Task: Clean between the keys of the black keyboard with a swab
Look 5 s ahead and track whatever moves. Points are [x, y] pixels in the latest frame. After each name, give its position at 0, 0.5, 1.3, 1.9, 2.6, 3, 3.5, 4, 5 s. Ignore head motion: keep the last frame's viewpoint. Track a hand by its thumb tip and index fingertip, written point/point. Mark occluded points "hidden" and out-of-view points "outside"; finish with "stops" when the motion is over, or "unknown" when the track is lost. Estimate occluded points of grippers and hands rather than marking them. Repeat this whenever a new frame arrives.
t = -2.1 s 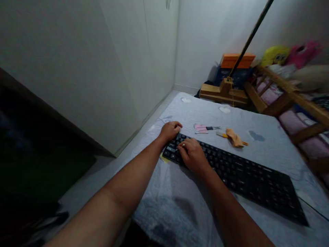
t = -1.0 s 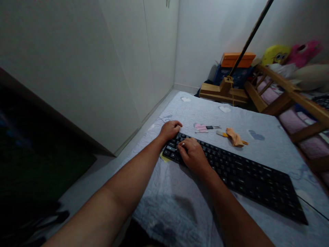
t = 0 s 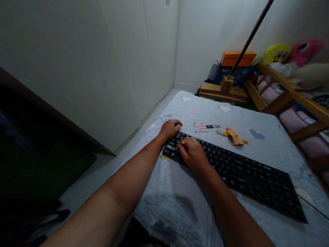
white-tipped cotton swab: [181, 143] [181, 143] [182, 144] [184, 144] [185, 144] [189, 149] [194, 148] stops
right hand: [179, 145]/[178, 150] [179, 145]/[178, 150] [180, 145]/[179, 150] [183, 145]/[181, 149] [184, 146]/[183, 150] [186, 148]/[184, 152] [191, 149]/[189, 154] stops

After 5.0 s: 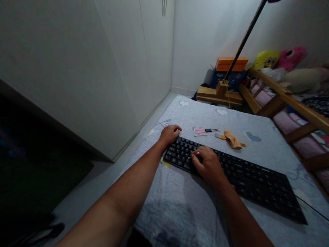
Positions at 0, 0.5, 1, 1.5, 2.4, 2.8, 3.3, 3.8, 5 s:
right hand: [193, 155]/[191, 160] [194, 153]/[191, 155] [193, 152]/[190, 155] [190, 152]/[187, 154] stops

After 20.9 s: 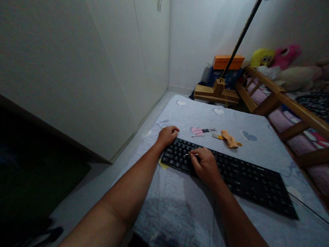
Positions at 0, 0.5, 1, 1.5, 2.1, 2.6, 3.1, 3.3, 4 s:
white-tipped cotton swab: [193, 154] [191, 155] [193, 154] [194, 154] [193, 156] [194, 154] [195, 154] [197, 154] [199, 157]
right hand: [192, 155]/[189, 157] [192, 154]/[189, 156] [193, 153]/[191, 156] [193, 154]/[192, 156] [192, 155]/[190, 160] [193, 153]/[191, 157] [195, 153]/[193, 156] [196, 153]/[195, 156] [198, 156]/[195, 159]

